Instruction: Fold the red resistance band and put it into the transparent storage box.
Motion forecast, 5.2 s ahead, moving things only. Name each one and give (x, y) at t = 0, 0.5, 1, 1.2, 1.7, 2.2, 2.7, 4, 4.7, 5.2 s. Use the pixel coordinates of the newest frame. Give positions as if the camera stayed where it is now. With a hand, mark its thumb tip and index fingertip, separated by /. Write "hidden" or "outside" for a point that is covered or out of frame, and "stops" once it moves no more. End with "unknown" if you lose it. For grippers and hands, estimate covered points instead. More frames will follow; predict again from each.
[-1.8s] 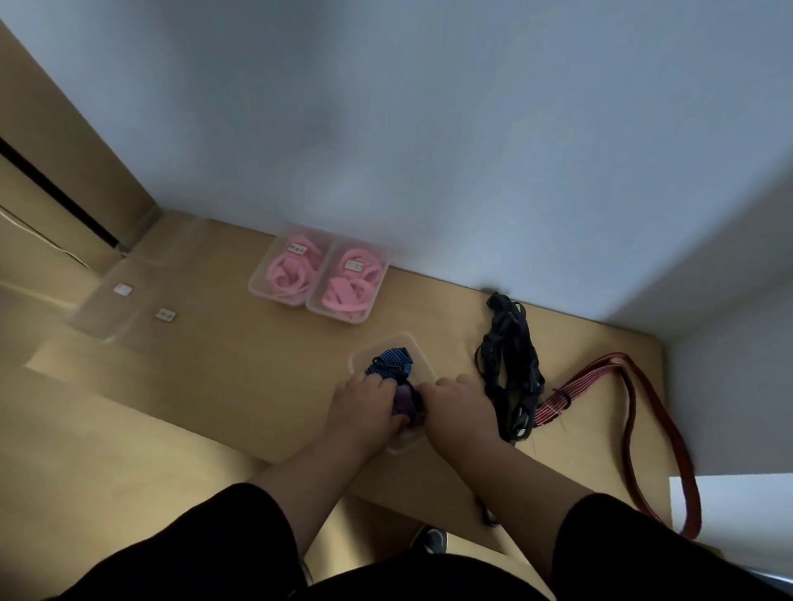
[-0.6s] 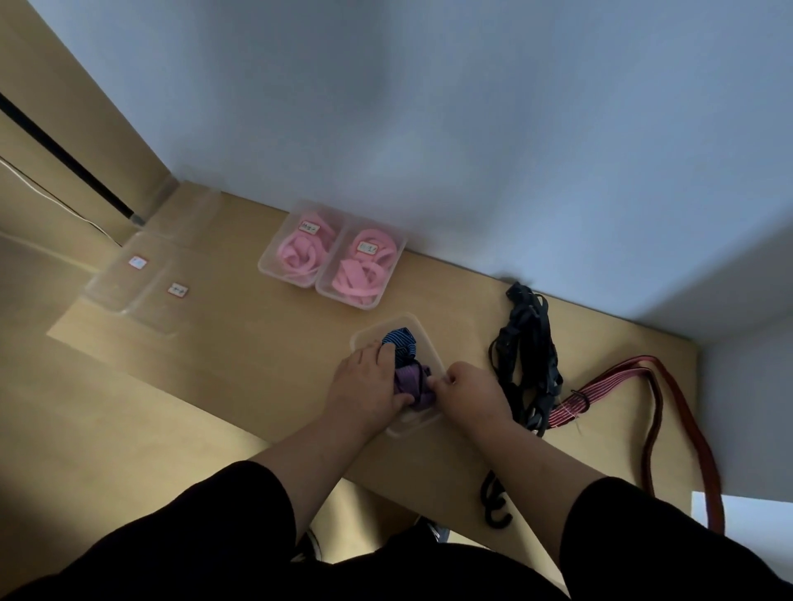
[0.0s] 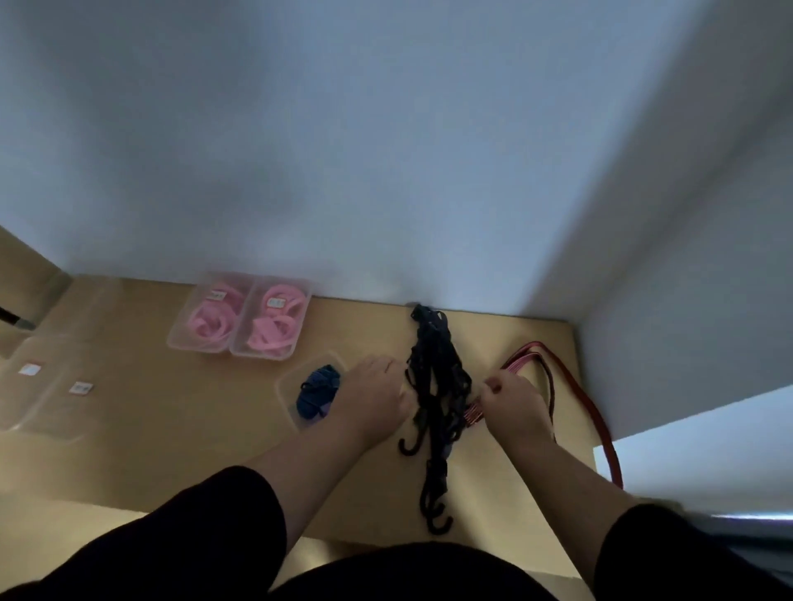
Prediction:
red striped resistance band: (545, 353) (541, 354) (544, 367) (534, 372) (495, 347) (455, 364) (450, 371) (460, 359) (480, 308) (252, 293)
black hooked elastic cords: (437, 384) (437, 384) (437, 384) (437, 384) (448, 419) (440, 417) (439, 421) (445, 412) (446, 419) (376, 457)
left hand: (410, 387)/(405, 369) (507, 407)/(501, 376) (507, 404)/(508, 407) (526, 398)/(525, 398) (499, 359)/(503, 355) (460, 359)/(468, 356) (458, 360)/(466, 349) (469, 337)/(475, 339) (520, 318)/(532, 307) (124, 335)/(153, 302)
right hand: (487, 384)/(483, 387) (553, 434)/(595, 416) (574, 452)/(594, 421) (574, 443)/(580, 420) (523, 404)/(515, 405) (492, 423)/(472, 411) (456, 417)/(453, 410) (467, 402)/(476, 412) (488, 335)/(485, 336) (241, 363)/(245, 372)

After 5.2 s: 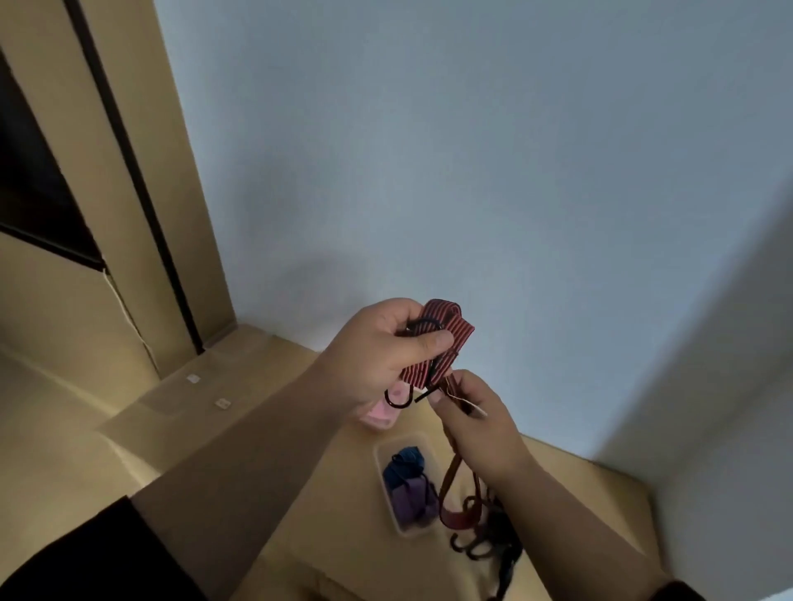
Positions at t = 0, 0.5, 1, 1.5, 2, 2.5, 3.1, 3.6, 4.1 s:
red striped resistance band: (440, 353) (194, 397) (87, 414) (91, 432) (125, 445) (154, 427) (157, 433) (166, 441) (154, 431)
left hand: (449, 339)/(449, 331) (171, 307)/(182, 346) (84, 372)/(87, 407) (76, 407)/(81, 378) (93, 410)/(111, 402) (117, 406)/(142, 392) (153, 400)/(154, 414) (159, 418)/(181, 396) (150, 411)/(177, 420)
right hand: (430, 392)/(433, 397) (209, 456)/(193, 422) (84, 413)/(76, 423) (96, 436)/(88, 461) (132, 419)/(94, 449) (150, 398)/(129, 426) (158, 407)/(137, 456) (161, 401)/(129, 451) (147, 434)/(117, 460)

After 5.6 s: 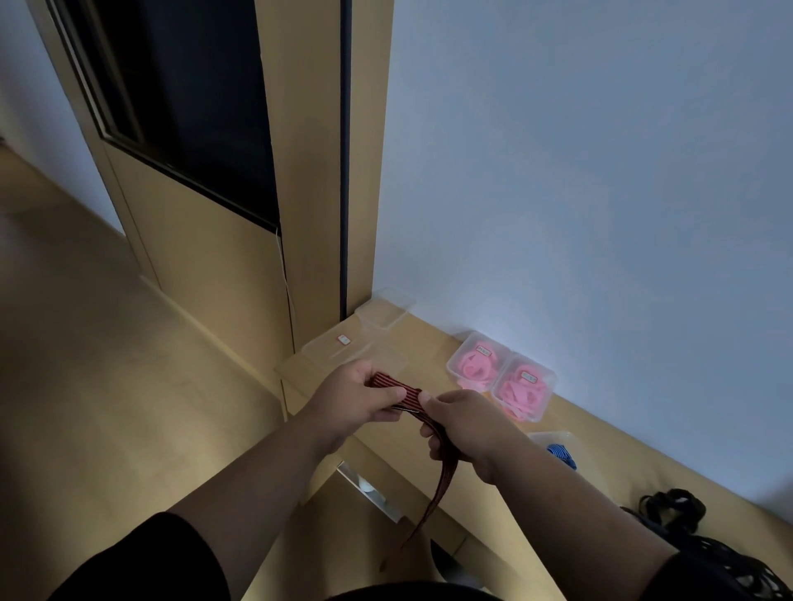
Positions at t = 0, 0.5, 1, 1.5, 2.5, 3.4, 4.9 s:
red striped resistance band: (409, 399) (426, 411) (436, 396) (427, 407) (428, 396) (429, 391) (417, 392)
left hand: (401, 393)/(394, 387) (415, 402)/(407, 399) (422, 398)/(421, 388) (411, 398)/(424, 387) (408, 390)/(411, 388) (412, 388)/(416, 396) (400, 393)/(403, 400)
right hand: (422, 392)/(418, 420) (426, 389)/(411, 423) (444, 383)/(424, 406) (433, 389)/(409, 422) (423, 397)/(412, 423) (434, 378)/(422, 400) (411, 396)/(400, 420)

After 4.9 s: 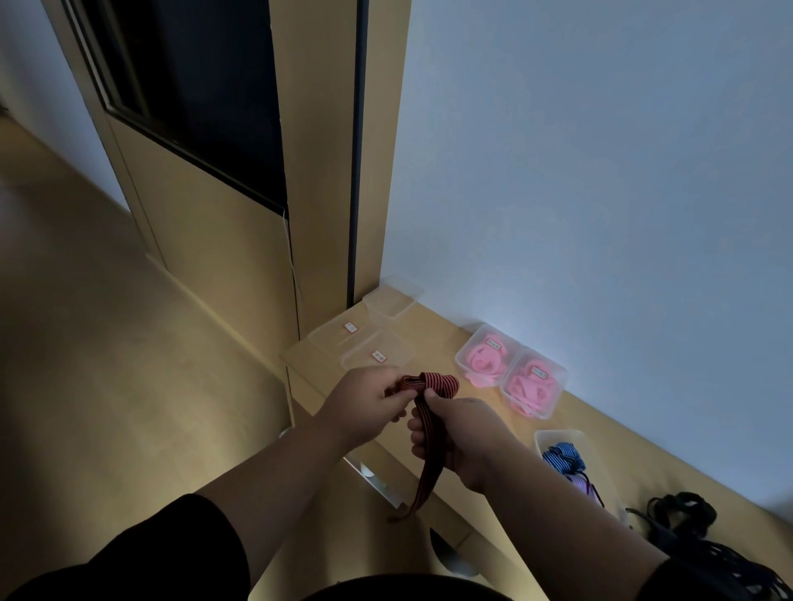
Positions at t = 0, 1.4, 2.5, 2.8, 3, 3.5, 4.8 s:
red striped resistance band: (428, 389) (425, 397) (423, 406) (422, 394) (422, 392) (415, 409) (415, 408)
left hand: (410, 389)/(413, 396) (395, 398)/(413, 386) (401, 408)/(412, 402) (401, 384)/(399, 406) (403, 397)/(403, 411) (397, 402)/(393, 403) (392, 413)/(405, 401)
right hand: (422, 393)/(409, 416) (426, 384)/(407, 412) (415, 387)/(398, 420) (416, 384)/(402, 413) (412, 394)/(397, 419) stops

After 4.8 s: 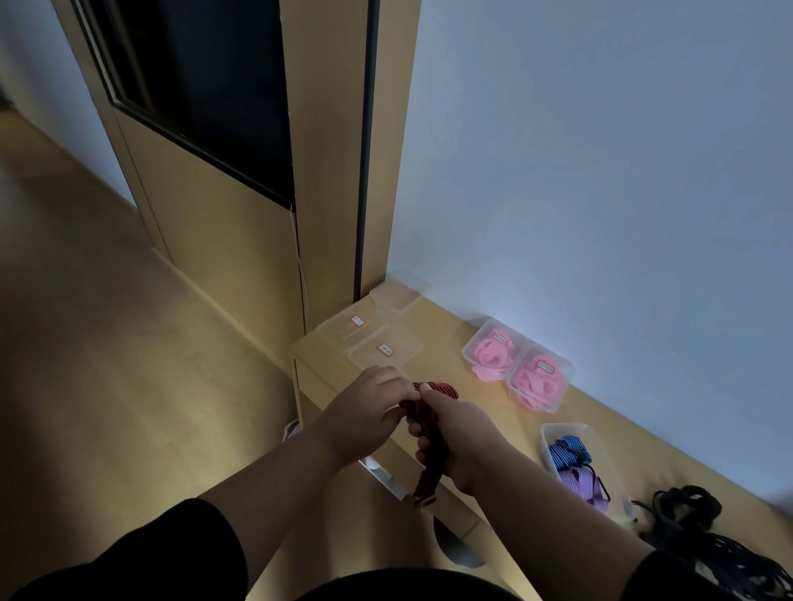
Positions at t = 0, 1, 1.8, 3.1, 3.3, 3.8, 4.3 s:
red striped resistance band: (426, 399) (419, 391) (417, 399) (419, 387) (419, 385) (420, 377) (401, 362)
left hand: (403, 404)/(416, 392) (422, 402)/(424, 379) (429, 405)/(416, 386) (426, 371)/(438, 385) (431, 388)/(439, 384) (431, 377)/(434, 376) (409, 370)/(400, 370)
right hand: (418, 387)/(403, 413) (424, 403)/(415, 401) (422, 406)/(420, 408) (426, 403)/(425, 375) (429, 387)/(429, 375) (448, 381)/(435, 374) (447, 372)/(435, 387)

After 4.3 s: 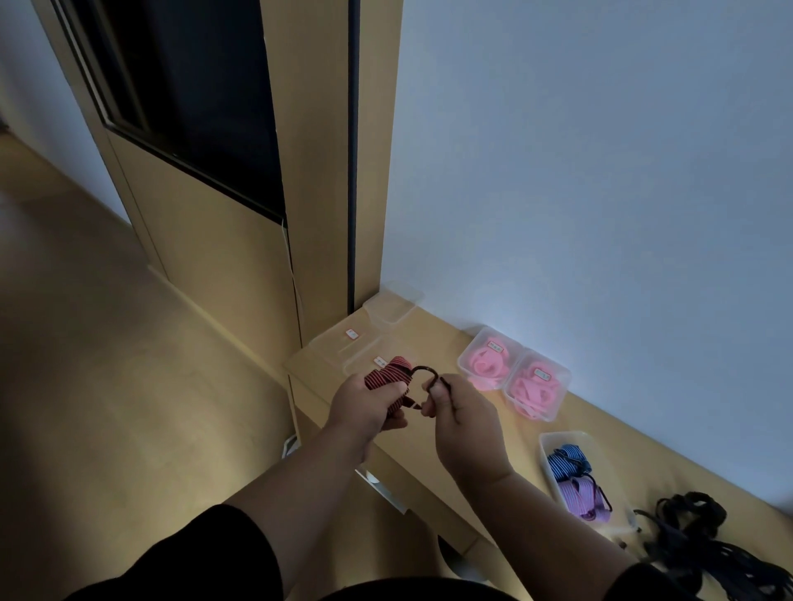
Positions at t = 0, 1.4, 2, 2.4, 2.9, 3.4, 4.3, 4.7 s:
red striped resistance band: (392, 378) (417, 388) (484, 413) (565, 473) (612, 475) (606, 490) (600, 509) (596, 513)
left hand: (401, 385)/(391, 385) (423, 386)/(423, 377) (499, 408)/(487, 403) (583, 465)/(577, 459) (622, 472)/(622, 460) (613, 493)/(613, 485) (604, 516)/(593, 490) (595, 508)/(590, 482)
right hand: (437, 387)/(426, 403) (433, 401)/(432, 364) (494, 423)/(497, 389) (585, 477)/(580, 458) (633, 479)/(628, 472) (614, 515)/(603, 465) (602, 514)/(591, 485) (601, 510)/(588, 477)

